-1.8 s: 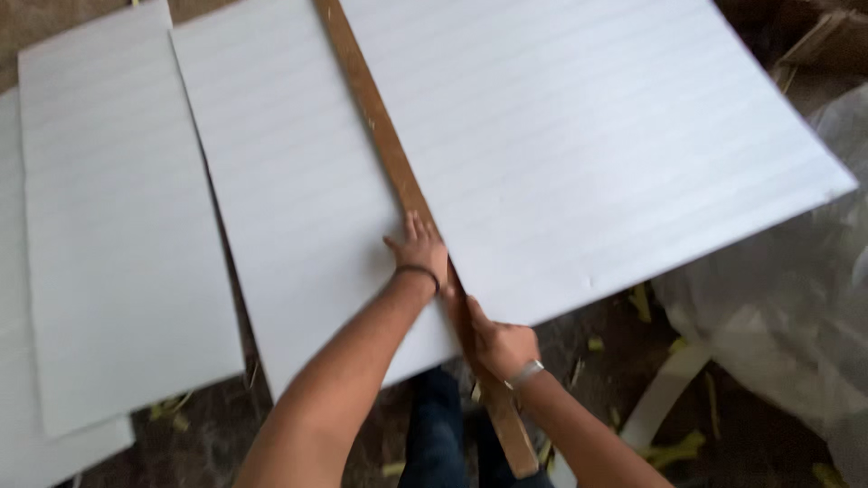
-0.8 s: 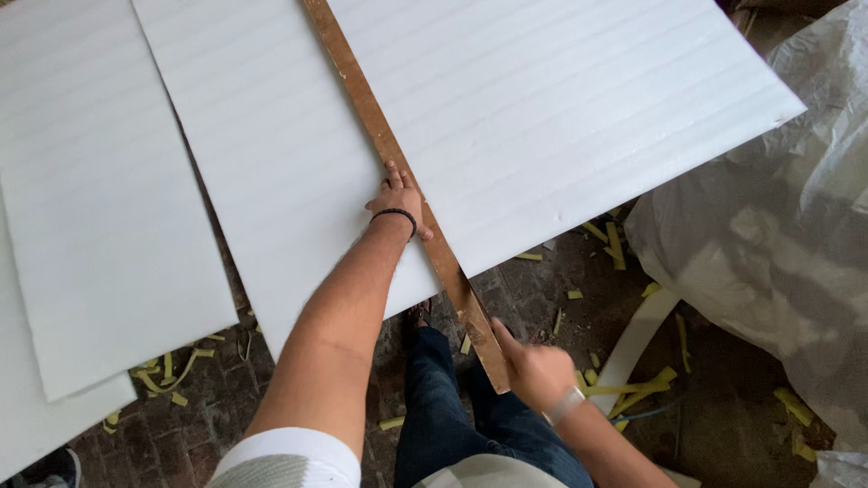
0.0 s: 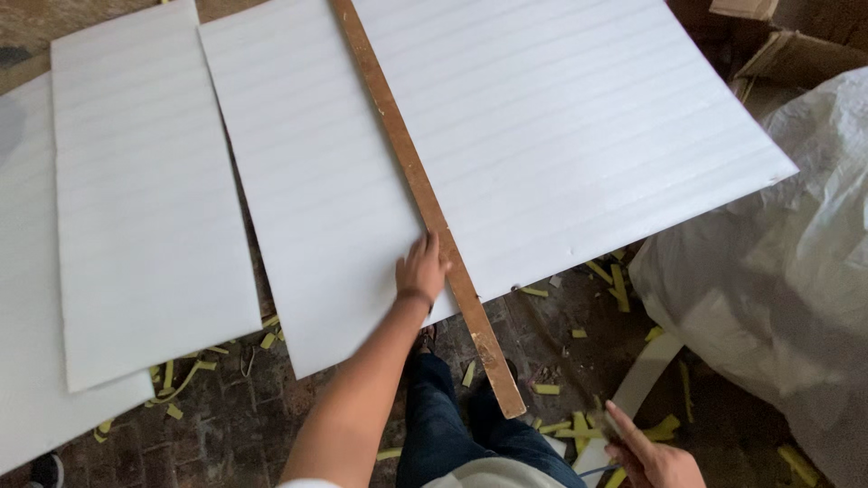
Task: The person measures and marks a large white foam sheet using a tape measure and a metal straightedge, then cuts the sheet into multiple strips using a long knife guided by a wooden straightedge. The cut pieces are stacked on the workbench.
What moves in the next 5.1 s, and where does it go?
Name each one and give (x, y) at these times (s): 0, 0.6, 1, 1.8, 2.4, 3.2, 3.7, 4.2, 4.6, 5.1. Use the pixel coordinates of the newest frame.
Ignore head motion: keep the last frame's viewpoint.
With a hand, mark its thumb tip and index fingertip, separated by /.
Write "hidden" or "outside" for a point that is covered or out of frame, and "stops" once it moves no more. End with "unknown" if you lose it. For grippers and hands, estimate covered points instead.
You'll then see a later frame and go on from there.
long wooden straightedge: (412, 168) (436, 141) (476, 157) (443, 96) stops
thin metal blade: (570, 373) (472, 244) (541, 224) (450, 191) (386, 198) stops
white foam strip: (325, 176) (348, 166) (317, 182) (175, 204) (147, 236) (138, 236) (59, 278) (26, 263) (119, 227) (164, 202)
white foam strip: (149, 190) (149, 190) (149, 190) (149, 190) (149, 190) outside (30, 113) (39, 119) (196, 81) (309, 78)
white foam strip: (34, 285) (34, 285) (34, 285) (34, 285) (34, 285) (34, 285) outside outside (26, 112) (130, 71)
left hand: (450, 264)/(432, 228) (389, 311)/(394, 316) (317, 305)/(308, 306) (236, 355)/(246, 367) (188, 380)/(205, 369) (155, 396)/(168, 397) (128, 430)/(151, 439) (126, 411)/(143, 404) (102, 372)/(116, 367) (67, 320)/(32, 323)
right hand: (611, 452)/(608, 403) (518, 293)/(512, 287) (557, 271)/(555, 276) (487, 234)/(488, 235) (339, 251)/(343, 246) (270, 292)/(281, 288) (204, 321)/(216, 293) (170, 333)/(196, 316) (193, 327)/(217, 315) (358, 304)/(361, 300)

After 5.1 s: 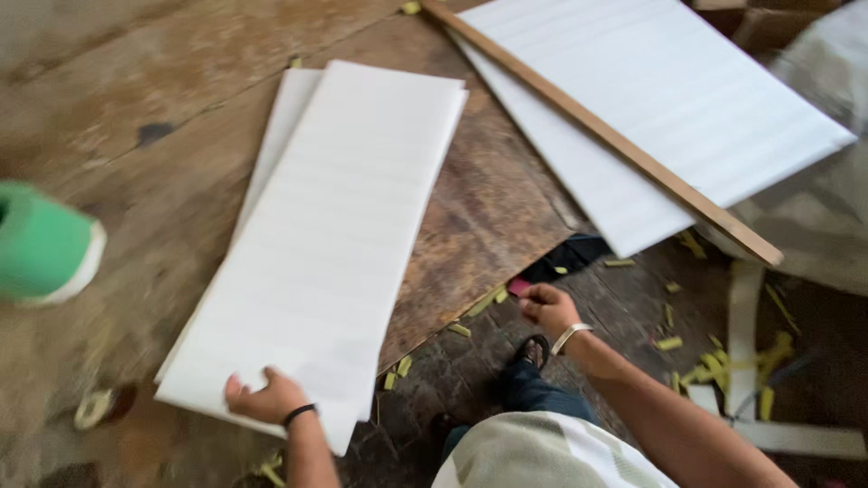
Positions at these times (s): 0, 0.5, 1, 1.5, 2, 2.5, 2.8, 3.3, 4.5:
long wooden straightedge: (583, 119) (583, 119) (583, 127) (567, 146) (589, 105) (654, 97) (666, 130) (638, 148) (607, 107)
large white foam sheet: (644, 95) (644, 95) (644, 95) (644, 95) (644, 95) (644, 95) (646, 106) (600, 129) (559, 121)
white foam strip: (332, 237) (341, 232) (341, 232) (341, 232) (341, 232) (341, 232) (341, 232) (341, 232) (294, 265)
white foam strip: (285, 122) (303, 102) stops
left hand: (263, 367)/(233, 377) (446, 273)/(436, 263) (522, 274)/(515, 268) (531, 283)/(523, 279) (524, 262)/(521, 259) (580, 260)/(565, 269) (605, 246)/(598, 267) (509, 294)/(519, 302) (383, 318)/(320, 296)
right hand: (520, 302)/(520, 298) (619, 249)/(615, 247) (688, 220)/(706, 209) (660, 276)/(662, 270) (674, 325)/(680, 306) (699, 348)/(717, 327) (731, 362)/(742, 352) (719, 343)/(723, 337) (680, 300)/(688, 301)

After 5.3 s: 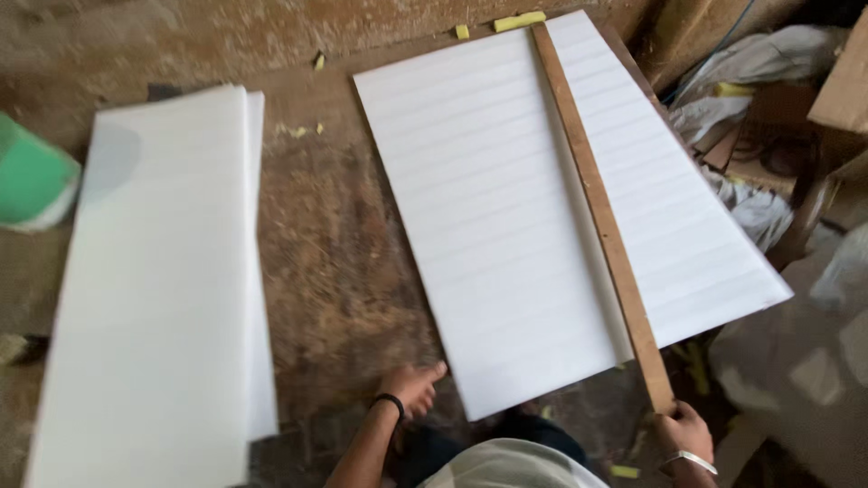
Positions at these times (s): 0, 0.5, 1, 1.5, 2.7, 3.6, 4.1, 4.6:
long wooden straightedge: (597, 201) (638, 212) (555, 196) stops
thin metal blade: hidden hidden hidden hidden hidden (468, 363) (379, 321) (321, 293)
large white foam sheet: (549, 203) (591, 188) (600, 200) (587, 213) (573, 220) (483, 217) (492, 221) (492, 221)
left hand: (443, 368)/(429, 396) (484, 329)/(487, 332) (465, 336)/(465, 344) (458, 374)/(463, 389) (429, 368)/(421, 381) (350, 414)/(338, 422) (265, 406)/(263, 398) (82, 394)/(62, 373)
right hand: (658, 412)/(671, 401) (690, 367)/(712, 340) (541, 391)/(540, 367) (575, 382)/(540, 353) (582, 431)/(573, 430) (529, 382)/(524, 376) (375, 406)/(367, 380) (248, 365)/(253, 363)

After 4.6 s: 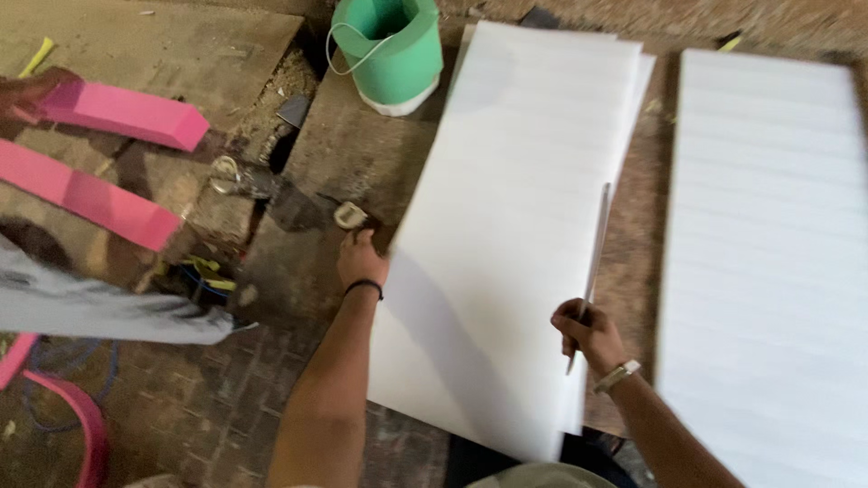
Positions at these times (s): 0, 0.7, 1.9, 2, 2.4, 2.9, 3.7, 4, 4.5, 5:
thin metal blade: (593, 271) (588, 298) (780, 333) (770, 335) (806, 353) (818, 354) outside (838, 456) (851, 454) (844, 450)
small tape measure: (350, 214) (366, 195) (609, 331) (608, 332) (608, 332) (608, 335) (618, 330) stops
left hand: (378, 256)/(369, 231) (379, 197)/(364, 193) (597, 330)/(593, 328) (597, 329)/(593, 329) (595, 330)/(591, 330) (595, 330)/(592, 328) (601, 326)/(598, 323) (602, 326)/(599, 321) (603, 324)/(599, 322) (599, 321)/(592, 320)
right hand: (556, 321)/(557, 321) (557, 332)/(558, 335) (765, 381)/(768, 388) (768, 382)/(774, 390) (800, 399)/(811, 411) (812, 399)/(825, 408) outside outside/(841, 482) outside/(854, 482) outside/(858, 487)

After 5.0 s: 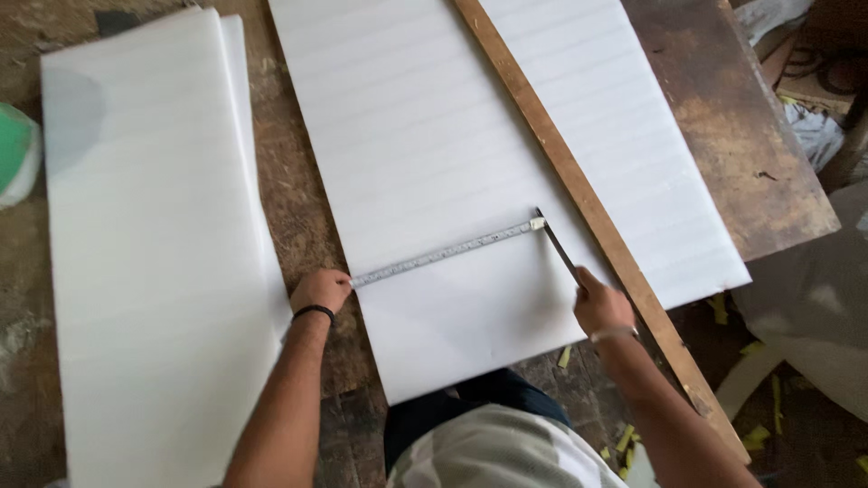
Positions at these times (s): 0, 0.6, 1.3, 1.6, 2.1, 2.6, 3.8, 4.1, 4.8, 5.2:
long wooden straightedge: (570, 174) (570, 174) (570, 174) (570, 174) (570, 174) (570, 174) (483, 134) (486, 131) stops
thin metal blade: (563, 255) (590, 292) (510, 181) (512, 160) (513, 141) (510, 135) (534, 256) (521, 278) (534, 281) (531, 285)
small tape measure: (345, 282) (337, 276) (306, 136) (304, 135) (305, 137) (300, 136) (288, 174) stops
left hand: (349, 283)/(349, 284) (340, 276)/(341, 274) (316, 144)/(317, 145) (314, 145)/(314, 147) (312, 149)/(313, 151) (309, 151)/(310, 152) (502, 169)/(485, 138) (499, 167)/(487, 139) (499, 157)/(482, 131) (500, 156)/(483, 131)
right hand: (586, 294)/(583, 274) (596, 322)/(597, 312) (501, 167)/(510, 158) (502, 147)/(510, 128) (506, 127)/(510, 112) (505, 127)/(509, 130) (523, 283)/(548, 258) (525, 310)/(542, 270) (538, 305)/(557, 273) (541, 308)/(556, 276)

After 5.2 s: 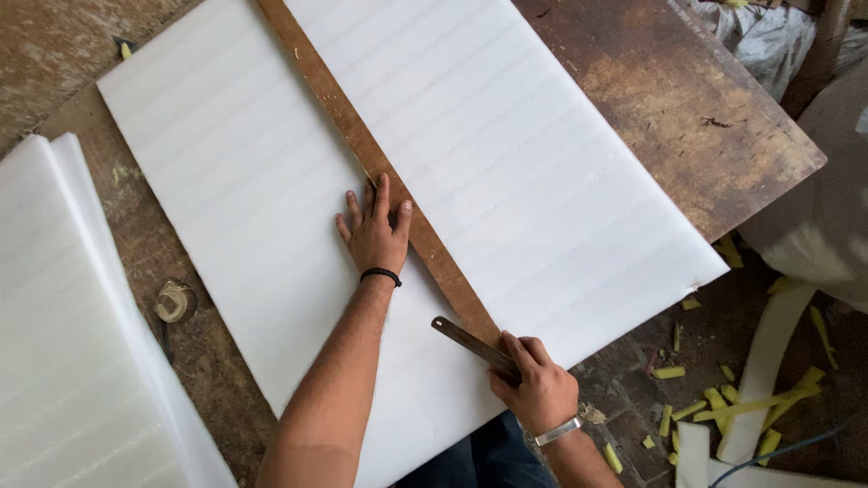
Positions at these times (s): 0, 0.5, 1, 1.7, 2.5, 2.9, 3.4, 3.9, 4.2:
long wooden straightedge: (384, 179) (373, 179) (353, 175) (355, 159) (373, 184) (380, 174) (331, 131) (237, 72) outside
thin metal blade: (479, 348) (483, 365) (484, 362) (484, 362) (483, 355) (504, 297) (420, 162) (341, 62) (295, 31)
left hand: (409, 203)/(384, 177) (408, 205)/(382, 176) (406, 204)/(380, 177) (408, 203)/(381, 176) (409, 206)/(384, 179) (419, 207)/(393, 177) (404, 206)/(366, 133) (398, 221)/(369, 151) (392, 225)/(354, 147)
right hand: (494, 375)/(505, 330) (497, 387)/(508, 331) (501, 381)/(511, 328) (502, 381)/(511, 326) (497, 374)/(510, 329) (517, 330)/(519, 309) (446, 232)/(442, 224) (368, 96)/(374, 85) (320, 60)/(311, 34)

